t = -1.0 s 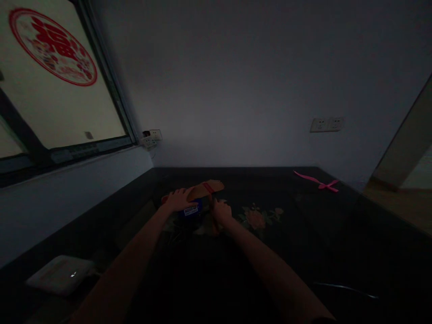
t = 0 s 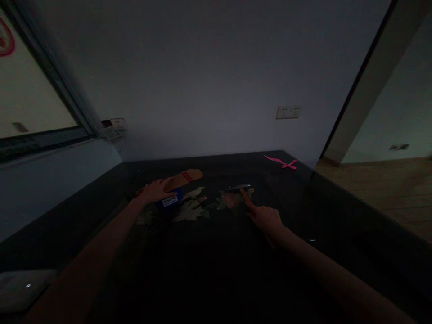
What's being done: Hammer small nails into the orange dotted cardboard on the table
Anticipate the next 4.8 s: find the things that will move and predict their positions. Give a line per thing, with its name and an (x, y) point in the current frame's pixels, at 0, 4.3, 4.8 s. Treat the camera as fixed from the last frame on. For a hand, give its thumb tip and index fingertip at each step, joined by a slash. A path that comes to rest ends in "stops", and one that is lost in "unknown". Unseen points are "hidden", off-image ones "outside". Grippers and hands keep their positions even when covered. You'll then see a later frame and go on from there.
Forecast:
wooden-handled hammer: (248, 202) (288, 207) (290, 208)
orange dotted cardboard piece with red stripes: (172, 185) (250, 215) (250, 215)
small metal nail: hidden (247, 302) (257, 314)
left hand: (177, 193)/(172, 177) (211, 258)/(221, 253) outside
right hand: (251, 217)/(252, 210) (287, 225)/(288, 224) (284, 223)/(285, 219)

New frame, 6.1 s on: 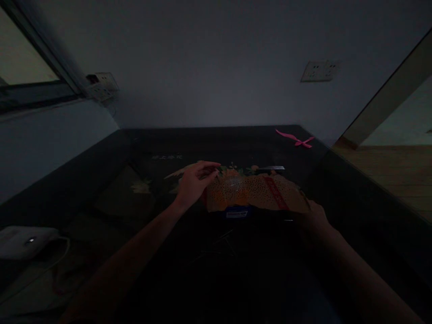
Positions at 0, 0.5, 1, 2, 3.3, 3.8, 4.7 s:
wooden-handled hammer: (298, 189) (299, 190) (300, 190) hidden (252, 188) (253, 185) (251, 193)
small metal nail: (221, 168) (221, 174) (223, 180) (222, 179) (224, 180) (224, 181) hidden
left hand: (217, 171)/(219, 167) (219, 176)/(221, 170) (221, 180)/(223, 180) stops
right hand: (291, 207)/(291, 206) (291, 209)/(291, 205) (295, 203)/(291, 193) unknown

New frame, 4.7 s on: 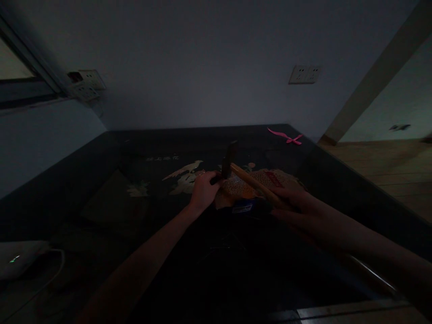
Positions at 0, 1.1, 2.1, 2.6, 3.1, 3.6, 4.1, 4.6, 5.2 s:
wooden-handled hammer: (259, 185) (260, 185) (262, 184) (261, 184) (259, 187) (286, 187) (299, 186) (296, 187) (292, 186)
left hand: (224, 179)/(225, 179) (224, 179)/(226, 179) (224, 179)/(226, 179) (224, 179)/(225, 179) (223, 180)/(225, 178) (226, 177)/(227, 170) (203, 247)/(204, 249) (191, 257)/(197, 261) (228, 166)/(228, 165)
right hand: (269, 209)/(254, 193) (272, 210)/(260, 190) (272, 210)/(260, 193) (271, 210)/(260, 195) (270, 211)/(259, 196) (289, 211)/(281, 199) (302, 214)/(293, 203) (299, 214)/(290, 205) (295, 213)/(286, 202)

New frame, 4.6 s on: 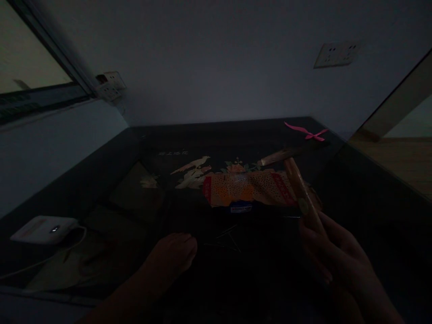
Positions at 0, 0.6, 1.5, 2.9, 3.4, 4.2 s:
wooden-handled hammer: (302, 193) (297, 191) (291, 192) (260, 190) (263, 187) (263, 188)
small metal nail: hidden (230, 165) (231, 174) hidden (230, 177) (232, 177)
left hand: (186, 251)/(192, 256) (225, 165)/(226, 164) (230, 176)/(230, 174) (230, 177)/(231, 174) (230, 178)/(230, 175) (230, 178)/(230, 170)
right hand: (299, 225)/(294, 212) (296, 223)/(290, 208) (289, 221)/(285, 206) (271, 226)/(260, 201) (270, 223)/(263, 199) (269, 222)/(260, 199)

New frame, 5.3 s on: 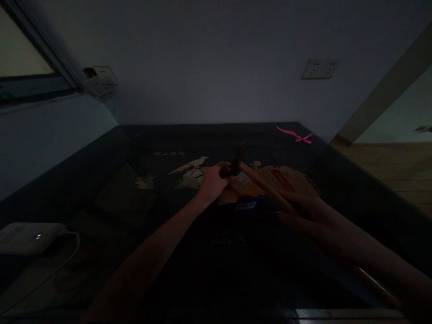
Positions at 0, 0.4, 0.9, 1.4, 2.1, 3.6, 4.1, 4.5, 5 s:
wooden-handled hammer: (267, 186) (267, 186) (269, 183) (269, 182) (269, 183) (295, 178) (290, 179) (287, 180) (286, 180)
small metal nail: hidden hidden hidden hidden hidden (221, 234) (231, 188) (240, 161) (243, 168)
left hand: (233, 177)/(234, 169) (233, 176)/(234, 169) (233, 176)/(234, 169) (234, 176)/(234, 168) (233, 176)/(234, 168) (211, 238)/(214, 242) (225, 184)/(224, 185) (237, 165)/(239, 160) (238, 170)/(241, 166)
right hand: (279, 212)/(265, 197) (278, 212)/(266, 195) (279, 212)/(266, 194) (279, 212)/(267, 196) (279, 212)/(269, 197) (294, 203)/(286, 190) (291, 203)/(281, 191) (288, 203)/(278, 192) (288, 204)/(279, 193)

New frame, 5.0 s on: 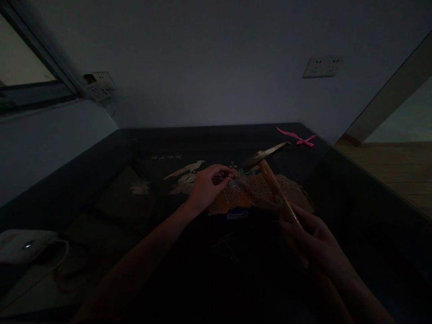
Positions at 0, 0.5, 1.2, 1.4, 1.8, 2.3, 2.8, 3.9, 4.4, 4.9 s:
wooden-handled hammer: (278, 191) (279, 187) (260, 193) (268, 186) (269, 188) (265, 188) (262, 198) (261, 193) (260, 200) (263, 195)
left hand: (228, 178)/(232, 174) (229, 182)/(232, 179) (229, 184)/(230, 182) (229, 185)/(231, 183) (229, 185)/(231, 183) (230, 185)/(233, 183) (230, 184)/(232, 182) (229, 186)/(229, 179) stops
right hand: (278, 219)/(272, 204) (281, 219)/(273, 197) (272, 227)/(259, 201) (275, 225)/(262, 196) (276, 226)/(262, 201) (275, 226)/(259, 200) (275, 232)/(259, 210) (271, 229)/(259, 209) stops

